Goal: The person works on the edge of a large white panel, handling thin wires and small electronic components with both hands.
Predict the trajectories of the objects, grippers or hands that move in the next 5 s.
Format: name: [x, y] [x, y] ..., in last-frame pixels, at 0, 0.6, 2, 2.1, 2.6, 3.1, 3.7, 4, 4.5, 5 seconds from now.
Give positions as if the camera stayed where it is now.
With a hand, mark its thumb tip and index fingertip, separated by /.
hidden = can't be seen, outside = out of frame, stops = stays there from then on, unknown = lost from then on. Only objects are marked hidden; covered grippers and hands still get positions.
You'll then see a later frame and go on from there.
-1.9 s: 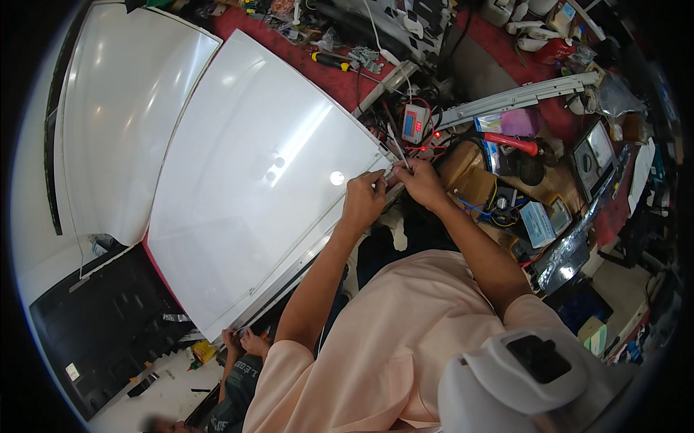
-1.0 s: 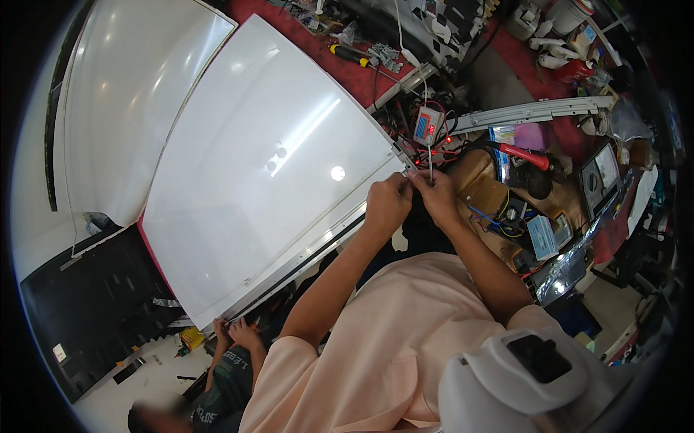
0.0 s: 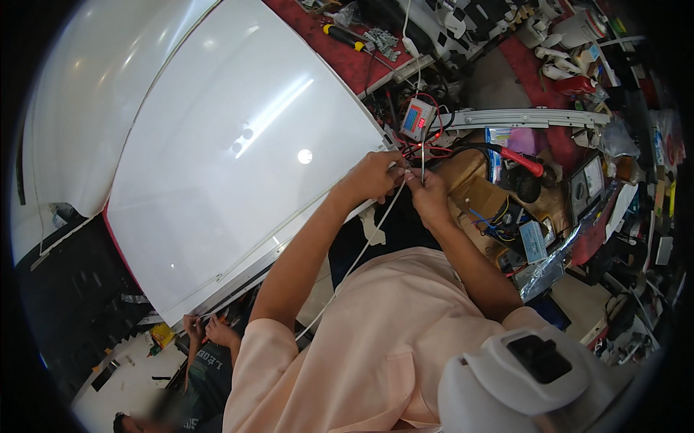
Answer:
long thin white LED strip: [349, 271] [367, 252] [362, 256] [363, 258] [359, 250] [361, 254] [355, 250] [355, 248] [347, 250] [340, 251]
left hand: [402, 171]/[403, 169] [402, 172]/[402, 177] [406, 171]/[401, 180] [407, 170]/[401, 179] [409, 168]/[405, 176] [410, 170]/[406, 178] [409, 169]/[406, 177] [407, 169]/[408, 173] [391, 174]/[394, 163] [384, 170]/[388, 160]
right hand: [405, 173]/[402, 172] [408, 171]/[405, 172] [415, 172]/[413, 170] [417, 173]/[414, 171] [417, 172]/[416, 170] [417, 171]/[415, 171] [418, 173]/[417, 170] [416, 174]/[417, 170] [413, 168]/[407, 168] [416, 177]/[409, 174]

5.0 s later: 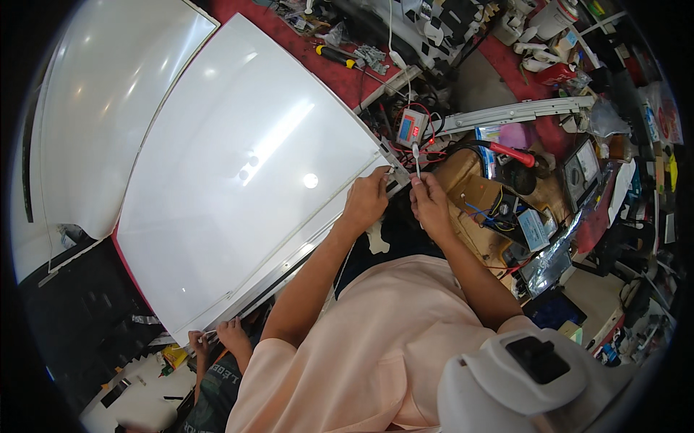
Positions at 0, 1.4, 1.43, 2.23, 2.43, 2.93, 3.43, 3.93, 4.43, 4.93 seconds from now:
long thin white LED strip: [347, 260] [359, 263] [359, 263] [362, 264] [361, 261] [353, 267] [354, 267] [357, 268] stops
slim metal blade tool: [418, 165] [401, 178] [401, 178] [390, 178] [400, 176] [401, 172] [407, 167] [403, 169] [403, 167] [400, 161]
right hand: [414, 182]/[408, 181] [396, 179]/[396, 169] [395, 179]/[397, 169] [394, 181]/[397, 170] [394, 177]/[399, 162] [392, 174]/[398, 154] [397, 171]/[399, 156] [395, 173]/[396, 166] stops

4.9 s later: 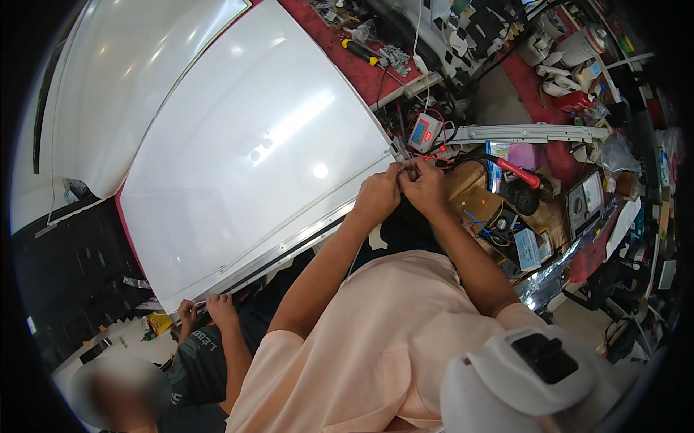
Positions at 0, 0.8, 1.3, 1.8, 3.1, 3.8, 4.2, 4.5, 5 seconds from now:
left hand: [393, 180]/[397, 166] [391, 176]/[393, 168] [395, 177]/[398, 167] [396, 179]/[399, 166] [391, 174]/[397, 166] [390, 171]/[396, 162] [387, 171]/[396, 161] [389, 170]/[394, 160] [388, 165]/[394, 157]
right hand: [402, 171]/[406, 166] [402, 169]/[397, 171] [403, 167]/[400, 171] [405, 162]/[403, 174] [400, 165]/[398, 172] [398, 165]/[396, 175] [397, 165]/[395, 176] [395, 162]/[392, 173] [401, 166]/[395, 165]

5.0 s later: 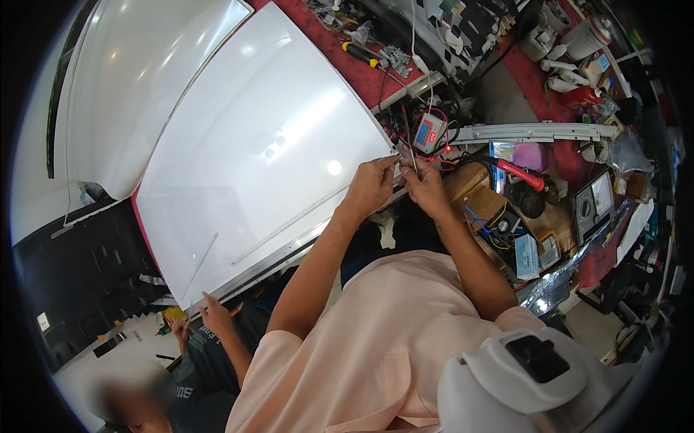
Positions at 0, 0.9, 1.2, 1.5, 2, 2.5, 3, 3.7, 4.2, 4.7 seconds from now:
long thin white LED strip: hidden [348, 239] [352, 227] [346, 249] [347, 253] [352, 252] stops
right hand: [405, 167]/[399, 166] [398, 169]/[396, 163] [397, 170]/[394, 164] [397, 169]/[401, 155] [398, 170]/[402, 150] [397, 168]/[402, 147] [397, 168]/[400, 162] [397, 168]/[398, 163] [397, 167]/[399, 163] [395, 164]/[397, 157]

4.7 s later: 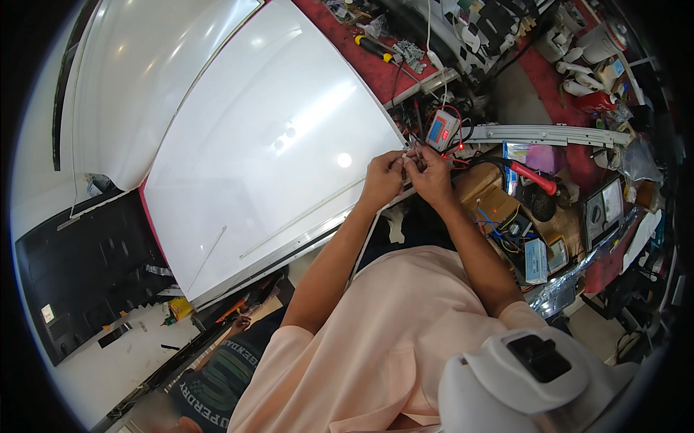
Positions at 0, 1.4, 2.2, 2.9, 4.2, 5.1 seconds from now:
long thin white LED strip: [363, 250] [363, 242] [365, 245] [346, 249] [280, 203] [279, 253]
slim metal blade tool: [418, 153] [417, 153] [416, 153] [420, 152] [436, 169] [438, 187]
left hand: [400, 159]/[409, 159] [400, 155]/[409, 159] [400, 154]/[409, 156] [373, 144]/[380, 142] [359, 158]/[361, 154] [350, 249]/[326, 239]
right hand: [406, 162]/[408, 155] [405, 157]/[407, 150] [406, 154]/[409, 149] [409, 154]/[413, 150] [416, 174]/[425, 165] [426, 169]/[425, 170]

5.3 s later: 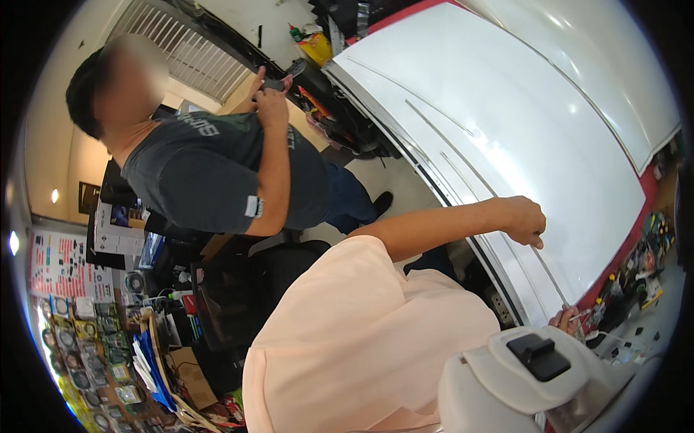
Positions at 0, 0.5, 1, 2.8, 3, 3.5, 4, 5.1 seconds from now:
long thin white LED strip: [485, 184] [491, 212] [510, 254] [509, 247] [513, 246] [504, 243] [514, 236] [510, 232]
slim metal blade tool: [575, 317] [577, 314] [570, 325] [567, 347] [569, 352] [569, 349] [564, 340] [575, 310]
left hand: [539, 250]/[527, 238] [505, 235]/[508, 238] [499, 246]/[493, 247] [495, 230]/[488, 227] [497, 222]/[484, 218] [512, 220]/[487, 224] [502, 194]/[474, 189] [427, 213]/[431, 210]
right hand: [571, 310]/[568, 307] [569, 304]/[569, 302] [567, 311]/[571, 308] [570, 335]/[569, 333] [573, 339]/[571, 337] [570, 336]/[569, 335] [566, 326]/[565, 326] [569, 312]/[574, 311]

